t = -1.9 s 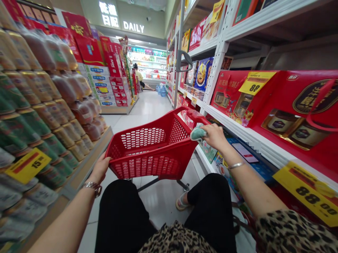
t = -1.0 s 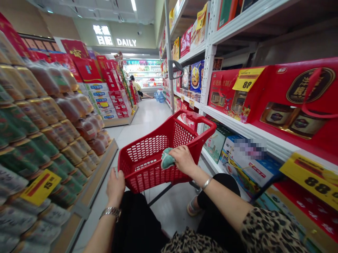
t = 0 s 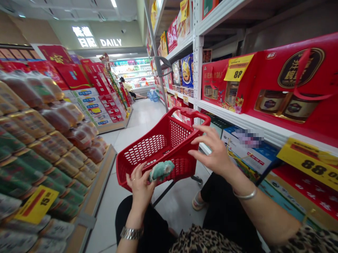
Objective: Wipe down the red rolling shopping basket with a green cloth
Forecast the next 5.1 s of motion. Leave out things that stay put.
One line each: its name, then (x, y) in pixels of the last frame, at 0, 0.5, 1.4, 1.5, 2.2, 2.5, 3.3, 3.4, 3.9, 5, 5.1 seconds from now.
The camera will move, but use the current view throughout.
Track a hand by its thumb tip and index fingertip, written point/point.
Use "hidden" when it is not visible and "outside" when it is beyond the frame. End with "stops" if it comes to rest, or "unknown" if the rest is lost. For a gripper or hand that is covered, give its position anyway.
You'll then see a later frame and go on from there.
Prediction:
green cloth: (161, 171) (159, 172) (186, 145) (194, 130) (161, 170) (168, 180) (178, 154) (186, 139) (182, 140) (160, 180) (160, 179)
left hand: (154, 176)/(154, 172) (153, 178)/(153, 174) (144, 171)/(141, 166) (134, 169)/(128, 166) (155, 175)/(149, 163) (168, 182)/(167, 174) (142, 170)/(143, 167) (134, 170)/(133, 167) (130, 175)/(132, 169) (164, 182)/(158, 180) (163, 182)/(157, 180)
right hand: (191, 151)/(190, 147) (217, 132)/(219, 139) (190, 147)/(184, 138) (194, 137)/(190, 128) (166, 172)/(159, 166) (174, 182)/(166, 176) (181, 155)/(176, 149) (189, 140)/(186, 134) (183, 140)/(184, 137) (166, 169)/(165, 151) (169, 167)/(168, 146)

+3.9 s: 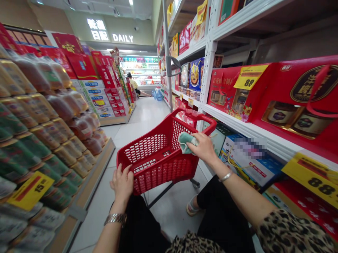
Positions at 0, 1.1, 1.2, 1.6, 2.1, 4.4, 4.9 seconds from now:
red rolling shopping basket: (161, 152) (165, 148) (165, 148) (165, 148) (165, 148) (161, 142) (163, 142)
green cloth: (186, 142) (160, 180) (160, 179) (161, 179) (165, 176) (176, 144) (201, 130)
left hand: (129, 171)/(131, 165) (163, 183)/(157, 179) (163, 182)/(156, 179) (163, 182)/(156, 180) (166, 181)/(160, 177) (127, 161)/(127, 153) (130, 155)/(130, 148)
right hand: (187, 142)/(188, 139) (170, 169)/(171, 151) (174, 168)/(175, 146) unknown

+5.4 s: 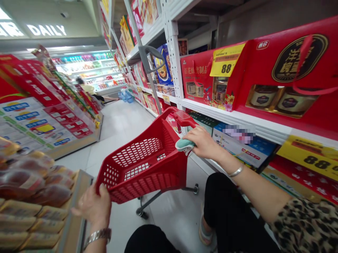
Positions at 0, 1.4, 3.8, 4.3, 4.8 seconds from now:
red rolling shopping basket: (148, 162) hidden (162, 176) (162, 169) (160, 162)
green cloth: (184, 144) (145, 207) (188, 147) (151, 201) (126, 218)
right hand: (190, 145)/(182, 142) (150, 222)/(139, 213) (189, 148)/(185, 139) (157, 211)/(140, 206) (130, 226)/(114, 231)

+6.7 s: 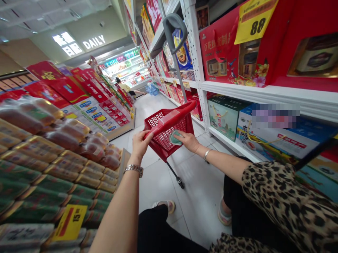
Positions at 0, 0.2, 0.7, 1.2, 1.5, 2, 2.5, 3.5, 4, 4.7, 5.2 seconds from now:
red rolling shopping basket: (168, 132) (168, 131) (167, 127) (167, 125) (168, 125) (166, 124) (167, 122) (164, 125) (166, 125) (169, 127) (170, 128)
green cloth: (177, 129) (177, 128) (164, 134) (161, 138) (170, 133) (185, 120) (156, 138) (161, 157) (178, 144) (191, 138) (192, 118)
left hand: (152, 134)/(152, 134) (152, 134)/(152, 133) (151, 132)/(152, 132) (146, 132)/(144, 132) (146, 129)/(144, 129) (147, 128)/(146, 128) (148, 129)/(148, 129) (147, 131)/(148, 131) (146, 132)/(147, 131) (145, 135)/(144, 136) (145, 135)/(144, 136)

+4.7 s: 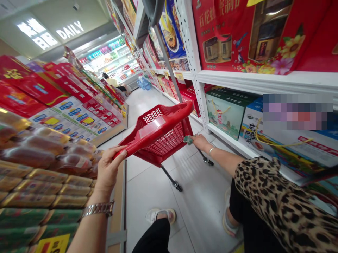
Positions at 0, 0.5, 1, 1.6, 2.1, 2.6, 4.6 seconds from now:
red rolling shopping basket: (160, 135) (161, 136) (158, 136) (156, 135) (159, 133) hidden (157, 142)
green cloth: (188, 140) (189, 119) (189, 139) (177, 124) (151, 145) (162, 135) (195, 121)
right hand: (193, 142)/(188, 143) (193, 125)/(186, 123) (194, 143)/(189, 144) (177, 132)/(173, 132) (155, 155)/(150, 156) (161, 141)/(157, 142) (195, 130)/(189, 124)

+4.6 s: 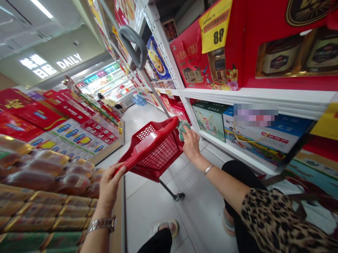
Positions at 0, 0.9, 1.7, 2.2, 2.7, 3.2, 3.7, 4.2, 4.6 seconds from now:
red rolling shopping basket: (153, 150) (143, 163) (137, 169) (145, 176) (145, 166) (152, 162) (156, 165) (150, 178) (148, 178)
green cloth: (183, 129) (153, 153) (134, 175) (119, 210) (142, 197) (165, 181) (154, 197) (173, 189) (185, 185)
left hand: (124, 168)/(125, 166) (96, 191)/(104, 189) (102, 174)/(120, 163) (69, 207)/(108, 179) (127, 182)/(129, 170) (139, 173)/(137, 168) (123, 177)/(125, 177) (117, 181)/(119, 183) (115, 180)/(117, 182)
right hand: (184, 137)/(178, 132) (164, 155)/(154, 154) (142, 176)/(137, 174) (129, 222)/(125, 219) (159, 202)/(145, 210) (185, 180)/(163, 168) (174, 190)/(151, 188) (187, 188)/(171, 188) (192, 187)/(185, 188)

